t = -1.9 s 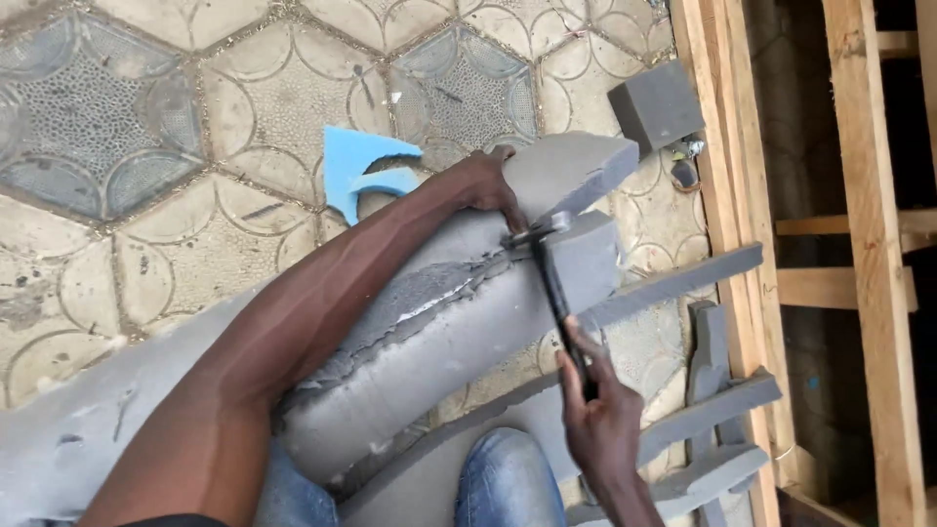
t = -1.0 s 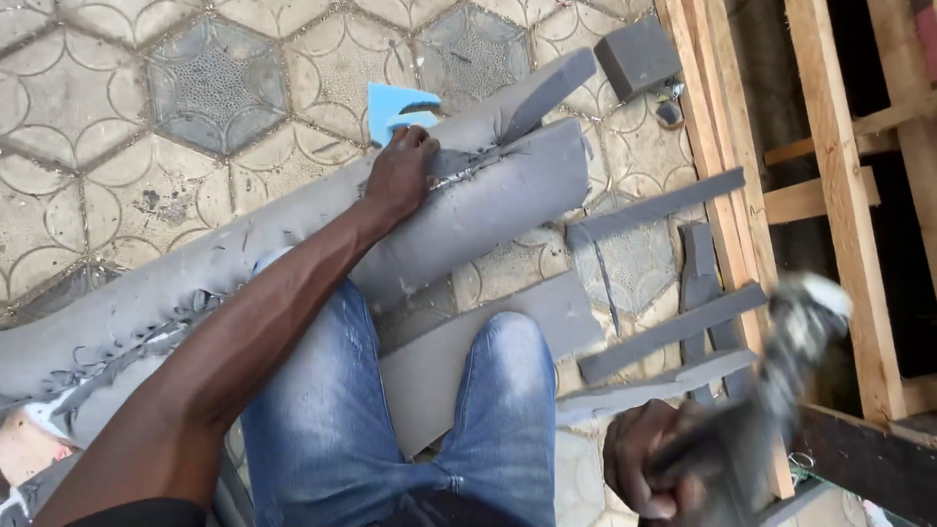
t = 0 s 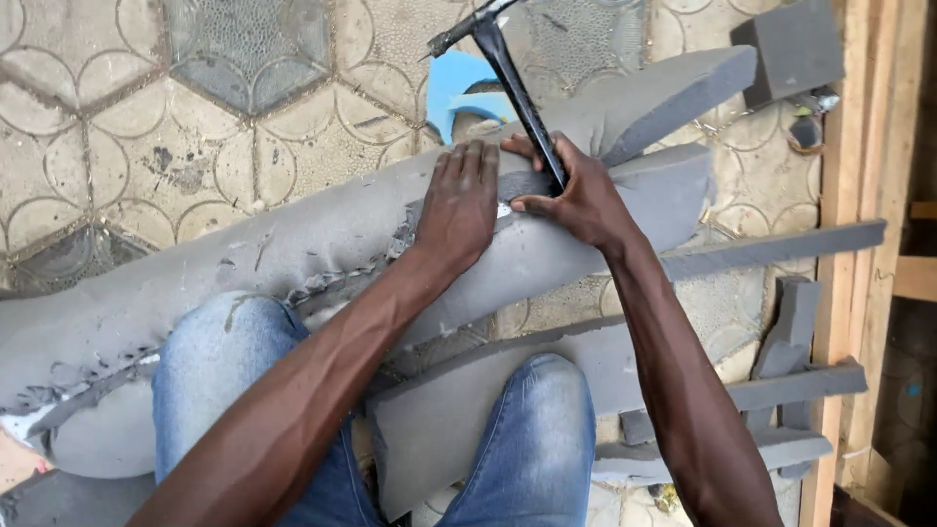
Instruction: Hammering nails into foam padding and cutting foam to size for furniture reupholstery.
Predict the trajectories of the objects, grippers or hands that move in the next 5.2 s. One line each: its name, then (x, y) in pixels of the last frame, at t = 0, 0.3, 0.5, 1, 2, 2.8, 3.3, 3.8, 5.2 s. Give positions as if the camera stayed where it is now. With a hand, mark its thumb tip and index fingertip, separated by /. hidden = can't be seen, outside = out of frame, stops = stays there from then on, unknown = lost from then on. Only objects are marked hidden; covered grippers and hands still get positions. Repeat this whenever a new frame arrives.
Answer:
black-handled metal hammer: (515, 91) (535, 104) (528, 114) (537, 106) (532, 208) (575, 198) (551, 220) outside (555, 183)
left hand: (488, 188)/(492, 146) (496, 177)/(496, 169) (492, 188)/(497, 167) (530, 248)/(498, 174) (522, 241)/(502, 189) (522, 244)/(499, 192) (519, 241)/(496, 186) (527, 252)/(482, 175) (510, 251)/(482, 202)
right hand: (498, 207)/(531, 168) (516, 191)/(542, 175) (520, 198)/(551, 184) (518, 180)/(545, 172) (574, 275)/(571, 236) (608, 298)/(601, 284) (573, 300)/(577, 261) outside (592, 284)/(584, 244)

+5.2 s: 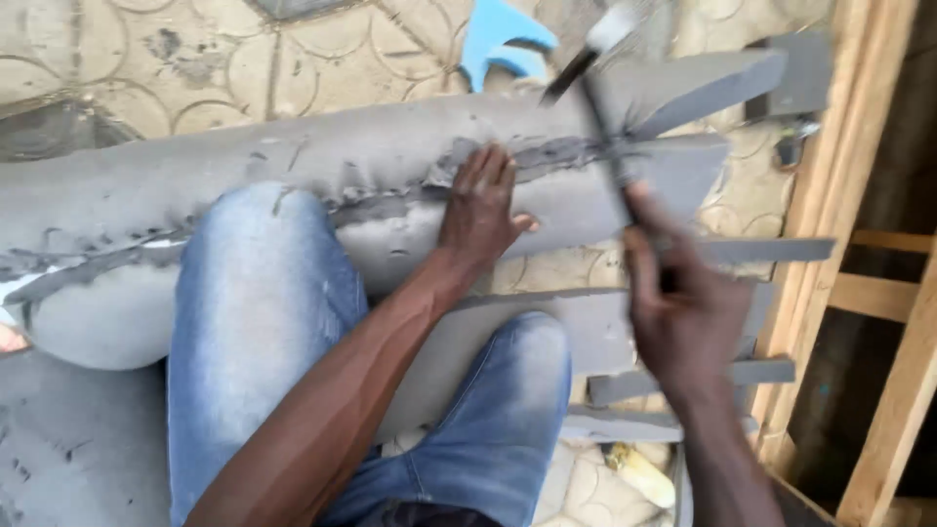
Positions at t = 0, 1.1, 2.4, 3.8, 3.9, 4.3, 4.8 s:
black-handled metal hammer: (611, 146) (674, 368) (525, 196) (511, 179) (503, 187) (494, 187) (535, 216)
left hand: (516, 223)/(502, 169) (498, 142)/(498, 139) (466, 213)/(465, 155) (428, 152)/(415, 146) (424, 149)/(419, 144) (439, 153)/(420, 143) (444, 149)/(410, 139)
right hand: (624, 247)/(630, 206) (716, 449)/(672, 397) (554, 266)/(562, 239) (523, 258)/(538, 220) (519, 257)/(530, 223) (512, 265)/(520, 231) (533, 293)/(545, 255)

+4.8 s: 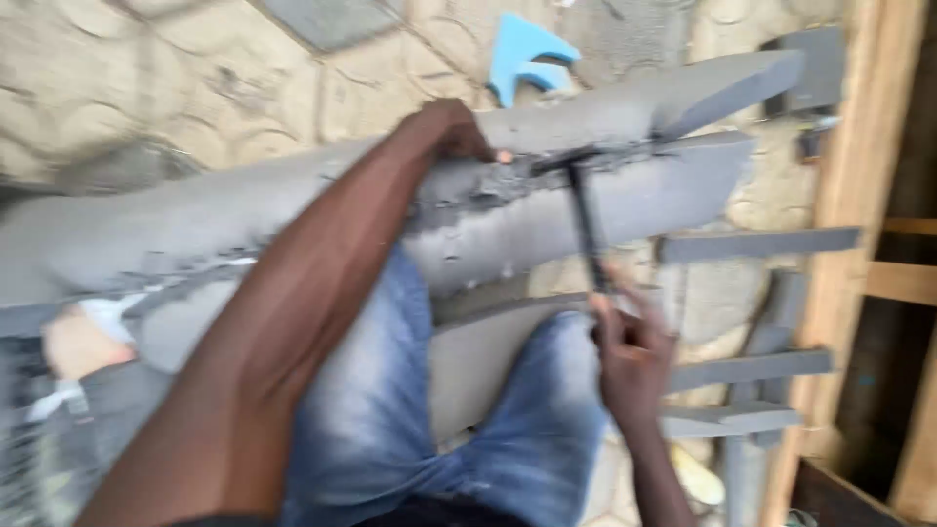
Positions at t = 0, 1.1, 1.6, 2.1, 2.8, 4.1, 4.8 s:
black-handled metal hammer: (586, 227) (514, 228) (516, 243) (512, 228) (505, 204) (542, 183) (512, 200)
left hand: (481, 156)/(447, 147) (476, 165)/(447, 137) (481, 160)/(436, 136) (496, 153)/(462, 138) (485, 140)/(462, 136) (498, 161)/(461, 134) (504, 159)/(465, 130)
right hand: (585, 302)/(595, 264) (541, 304)/(549, 276) (544, 309)/(556, 274) unknown

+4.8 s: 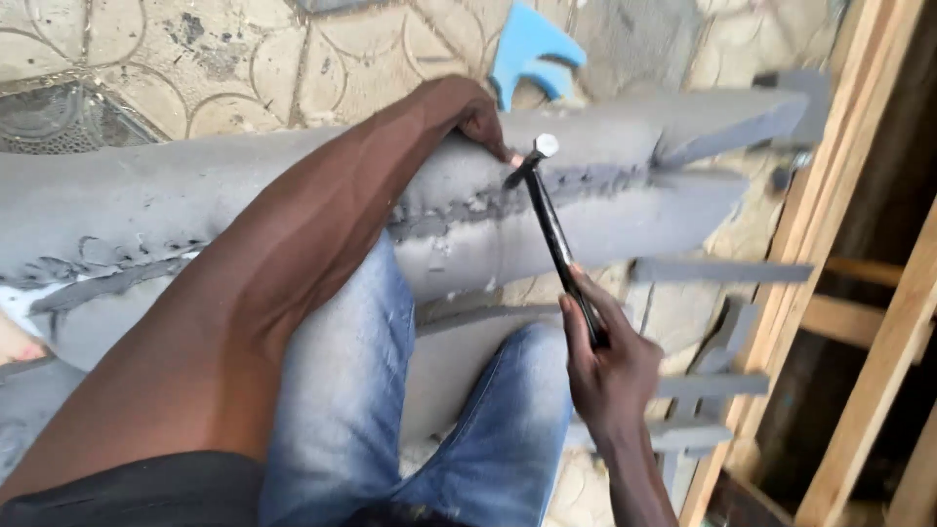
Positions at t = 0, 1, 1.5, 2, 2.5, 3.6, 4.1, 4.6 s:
black-handled metal hammer: (550, 227) (645, 299) (652, 275) (550, 224) (619, 212) (694, 307) (742, 312) hidden
left hand: (526, 160)/(489, 123) (527, 165)/(490, 155) (516, 165)/(484, 143) (510, 158)/(499, 144) (520, 169)/(493, 142) (579, 220)/(581, 136) (545, 296)/(570, 207) (580, 226)/(578, 196)
right hand: (587, 302)/(595, 288) (675, 396)/(660, 344) (667, 392)/(675, 338) (583, 303)/(589, 270) (626, 318)/(639, 290) (700, 384)/(701, 344) (798, 368)/(736, 345) unknown

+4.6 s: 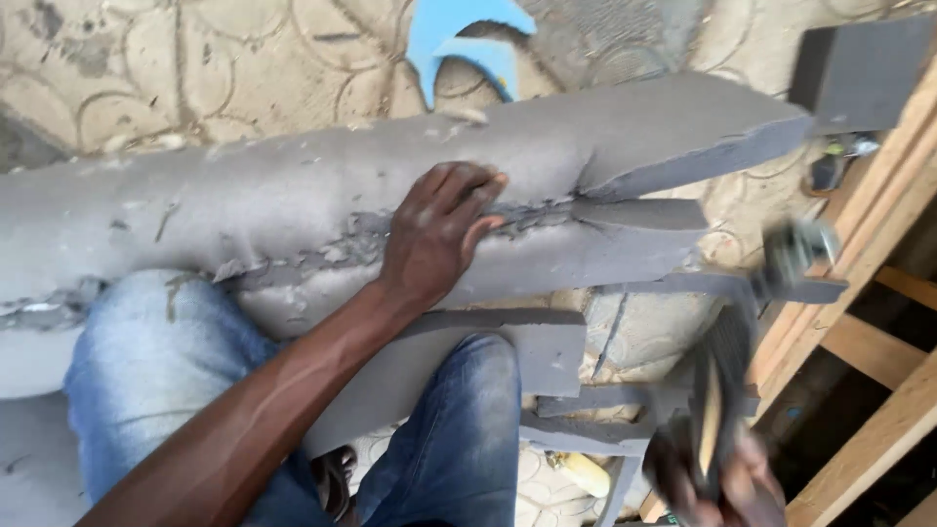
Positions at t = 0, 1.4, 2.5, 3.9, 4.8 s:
black-handled metal hammer: hidden (549, 238) (554, 252) (771, 236) outside
left hand: (502, 221)/(501, 184) (475, 272)/(485, 205) (478, 278)/(486, 217) (481, 266)/(483, 222) (465, 283)/(465, 190)

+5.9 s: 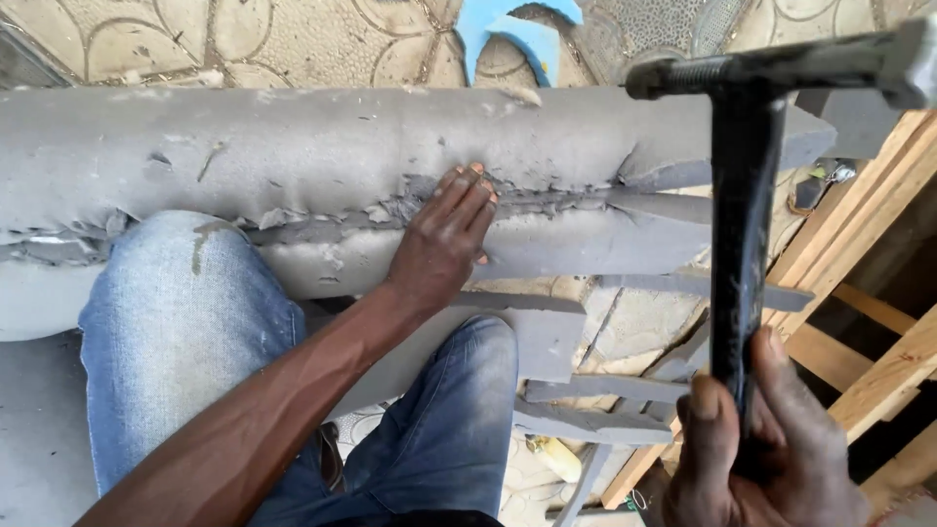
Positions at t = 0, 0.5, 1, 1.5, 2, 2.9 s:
black-handled metal hammer: (739, 234) (586, 237) (552, 234) (606, 261) (697, 349) (711, 252)
left hand: (481, 226)/(494, 199) (479, 232)/(492, 197) (470, 237)/(484, 187) (472, 239)/(485, 191) (455, 243)/(483, 176) (447, 222)/(465, 190)
right hand: (713, 387)/(779, 348) (598, 347)/(617, 305) (570, 325)/(586, 285) (603, 358)/(617, 305) (658, 450)/(670, 401) (656, 395)/(698, 352)

